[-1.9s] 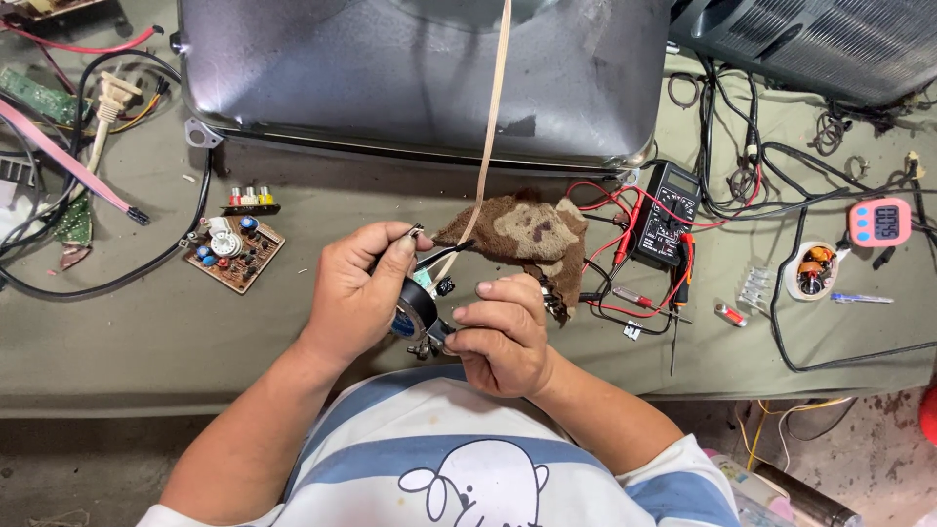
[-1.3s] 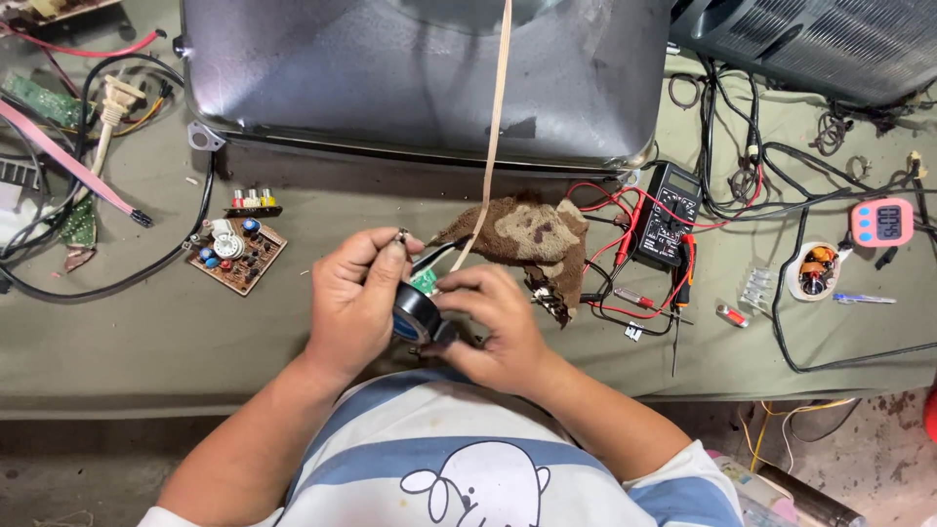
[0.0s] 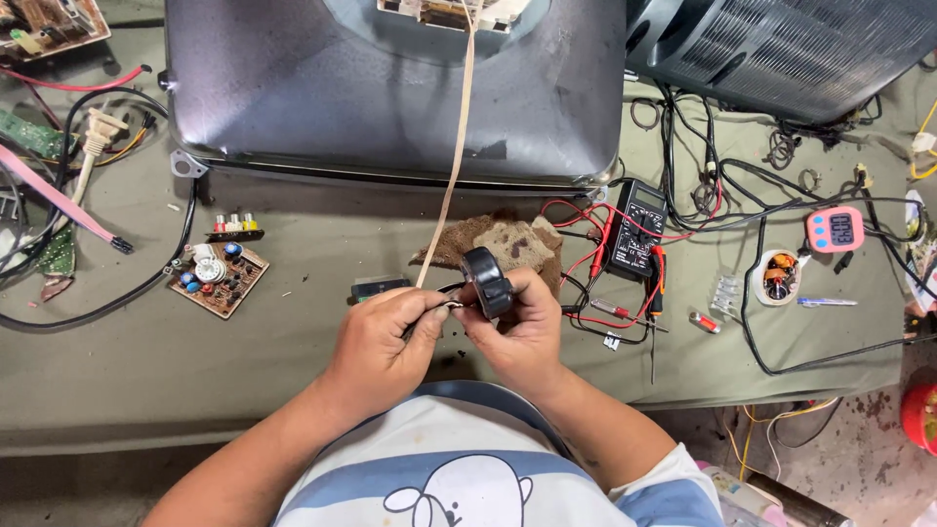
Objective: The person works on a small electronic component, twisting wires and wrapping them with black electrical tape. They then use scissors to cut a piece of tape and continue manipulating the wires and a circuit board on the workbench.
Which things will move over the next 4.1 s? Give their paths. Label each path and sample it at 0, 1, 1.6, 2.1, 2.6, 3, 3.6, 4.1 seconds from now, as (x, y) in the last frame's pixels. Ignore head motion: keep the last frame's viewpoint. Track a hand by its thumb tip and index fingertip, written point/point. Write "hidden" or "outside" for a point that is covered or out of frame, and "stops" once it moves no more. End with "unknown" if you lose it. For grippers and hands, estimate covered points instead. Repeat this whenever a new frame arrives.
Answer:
roll of black electrical tape: (488, 283) (493, 284) (491, 289) (491, 293) (489, 294) (481, 298) (462, 294) (459, 288)
small green circuit board with black and white wires: (381, 294) (379, 292) (384, 290) (383, 290) (383, 291) (364, 285) (380, 268) (382, 268)
left hand: (440, 302)/(448, 316) (443, 308)/(453, 317) (444, 305)/(459, 326) (445, 314)/(461, 327) (444, 317)/(455, 333) (424, 293)/(437, 297) (442, 308)/(447, 297) (445, 313)/(453, 298)
right hand: (456, 310)/(485, 298) (460, 318)/(491, 303) (459, 314)/(489, 307) (461, 320)/(489, 309) (461, 320)/(489, 311) (501, 331)/(473, 329) (469, 310)/(463, 338) (464, 305)/(460, 336)

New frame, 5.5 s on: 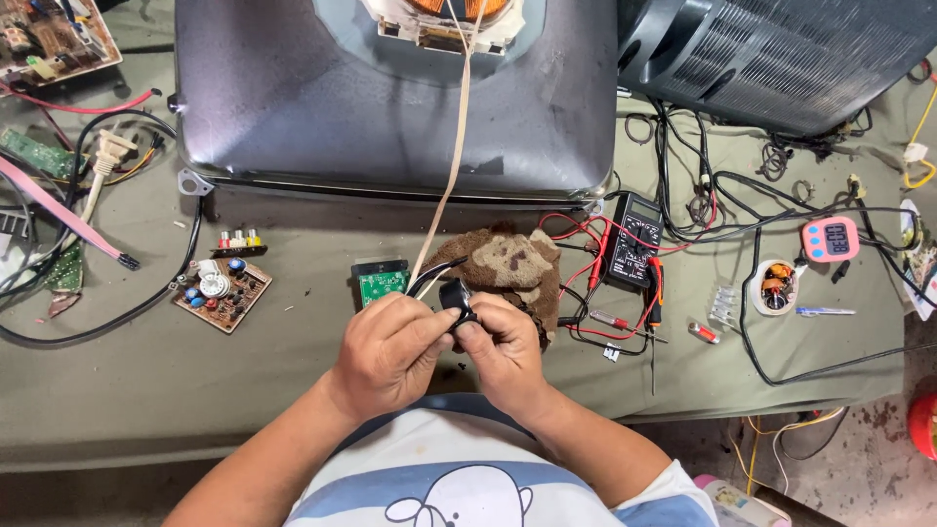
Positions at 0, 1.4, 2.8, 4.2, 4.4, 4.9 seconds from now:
roll of black electrical tape: (455, 303) (451, 342) (458, 321) (479, 287) (480, 288) (483, 280)
small green circuit board with black and white wires: (381, 283) (378, 285) (374, 284) (359, 299) stops
left hand: (446, 335)/(456, 320) (449, 317)/(452, 332) (441, 321)/(445, 324) (447, 330)/(446, 336) (447, 322)/(445, 326) (444, 320)/(449, 326)
right hand: (461, 318)/(461, 352) (461, 330)/(457, 321) (484, 329)/(485, 304) (495, 306)/(478, 288) (495, 313)/(479, 292) (516, 290)/(491, 277)

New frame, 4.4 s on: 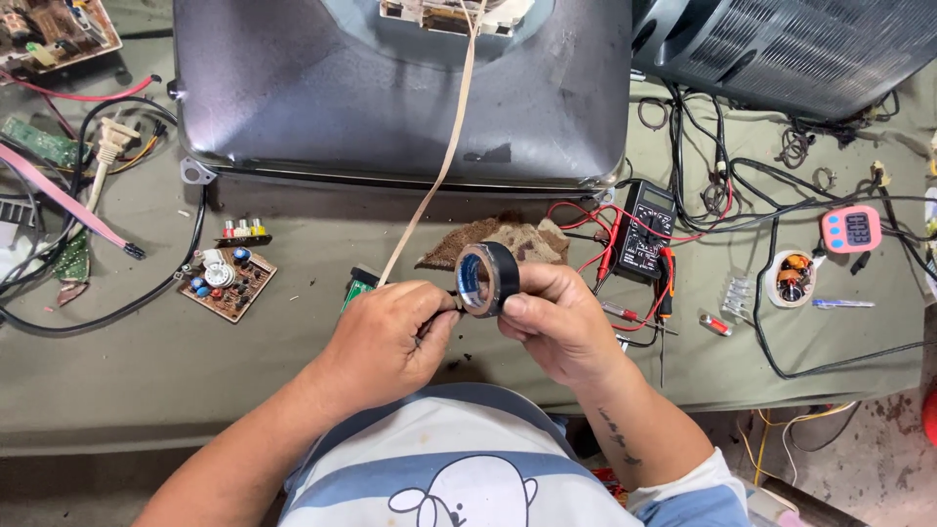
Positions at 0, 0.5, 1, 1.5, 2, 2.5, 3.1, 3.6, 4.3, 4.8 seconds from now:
roll of black electrical tape: (486, 278) (490, 270) (494, 271) (483, 311) (473, 366) (475, 358) (484, 303) (497, 273) (500, 266) (501, 284)
small green circuit board with black and white wires: (359, 290) (358, 288) (357, 289) (358, 281) (356, 276) (416, 315) (428, 326) (391, 284) (388, 285) (444, 296)
left hand: (452, 312)/(450, 316) (450, 310)/(455, 316) (453, 311)/(459, 319) (445, 292)/(447, 296) (441, 286)/(440, 295) (445, 301)/(442, 317) (455, 314)/(455, 329) (454, 321)/(457, 329) (455, 321)/(438, 342) (450, 306)/(438, 325)
right hand: (502, 303)/(485, 282) (523, 280)/(498, 266) (523, 286)/(501, 268) (483, 364)/(487, 347) (467, 433)/(464, 395) (475, 393)/(471, 374) (489, 337)/(481, 293) (518, 300)/(495, 263) (521, 311)/(491, 254) (538, 343)/(492, 281)

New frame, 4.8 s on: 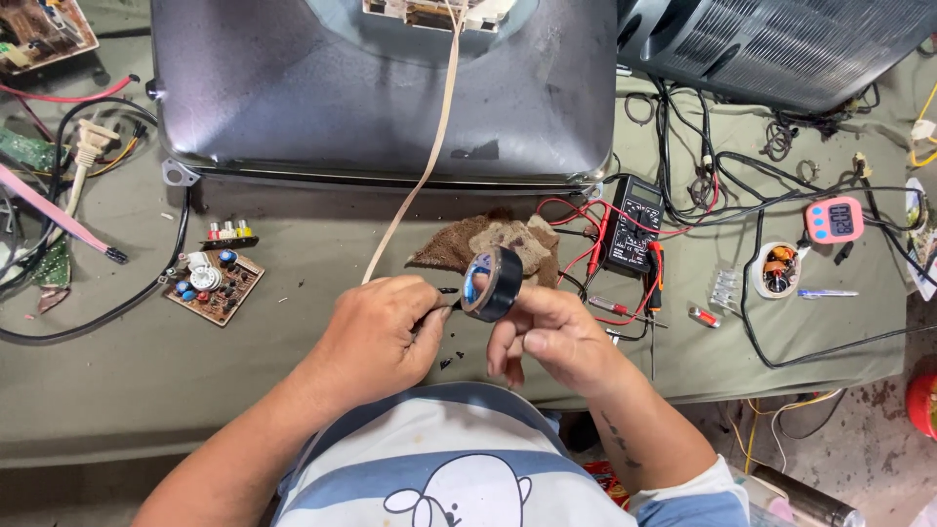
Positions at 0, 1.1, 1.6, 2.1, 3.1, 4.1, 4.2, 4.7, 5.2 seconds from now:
roll of black electrical tape: (492, 284) (458, 347) (447, 341) (452, 342) (458, 333) (468, 327) (469, 326) (454, 331) (458, 318)
small green circuit board with black and white wires: (435, 297) (425, 299) (400, 331) (401, 327) (406, 345) hidden hidden (410, 342) (417, 340)
left hand: (441, 308)/(430, 327) (430, 301)/(439, 313) (443, 309)/(448, 300) (442, 311)/(446, 301) (430, 296)/(440, 295) (430, 299)/(434, 294) (429, 300)/(432, 297) (422, 311)/(421, 306) (422, 303)/(426, 302)
right hand: (530, 342)/(483, 281) (448, 378)/(446, 361) (449, 367)/(443, 349) (468, 362)/(452, 350) (460, 368)/(458, 348) (474, 364)/(475, 338) (477, 362)/(477, 337) (464, 385)/(460, 338) (461, 358)/(453, 321)

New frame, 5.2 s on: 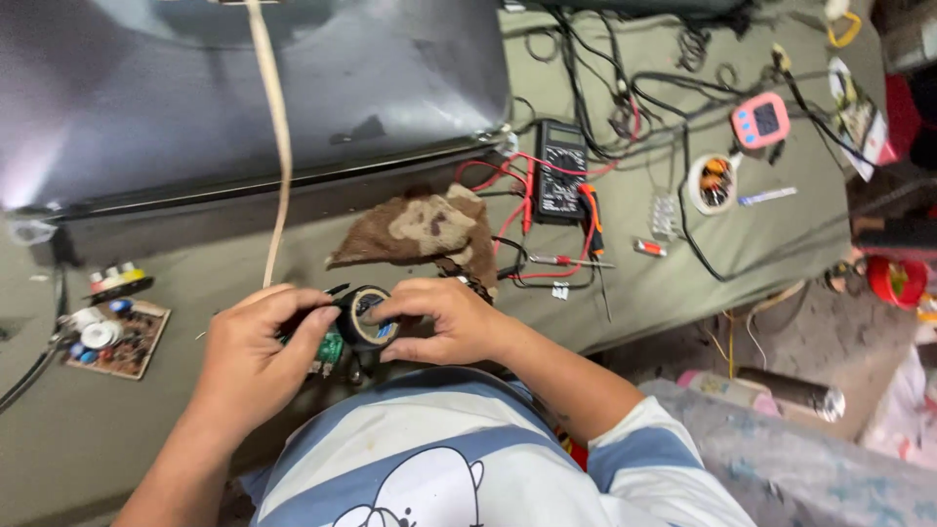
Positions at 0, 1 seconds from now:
roll of black electrical tape: (369, 318) (288, 280)
small green circuit board with black and white wires: (329, 351) (296, 354)
flat beige cable: (284, 146) (304, 104)
left hand: (326, 312)/(332, 309) (239, 277)/(243, 268)
right hand: (381, 358)/(364, 321) (374, 328)/(368, 284)

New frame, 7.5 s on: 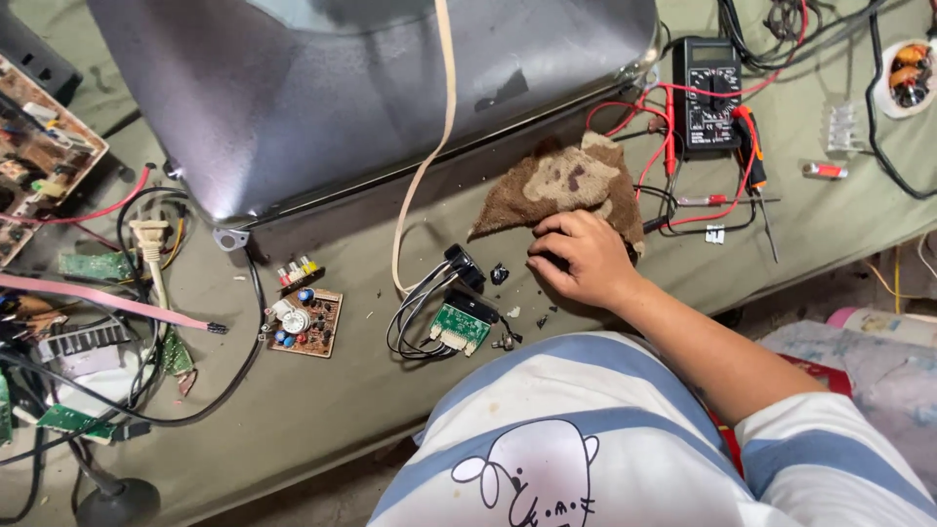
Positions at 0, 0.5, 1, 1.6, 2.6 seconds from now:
small green circuit board with black and white wires: (461, 324) (461, 324) (469, 332) (459, 363) (460, 351)
flat beige cable: (429, 158) (429, 158) (429, 158) (429, 158) (457, 110)
grey-handled scissors: hidden hidden (354, 412) (534, 337) (594, 268)
right hand: (530, 256)/(535, 250) (512, 264)/(504, 253) (508, 340)/(482, 306) (563, 375)/(530, 336) (625, 297)/(548, 282)

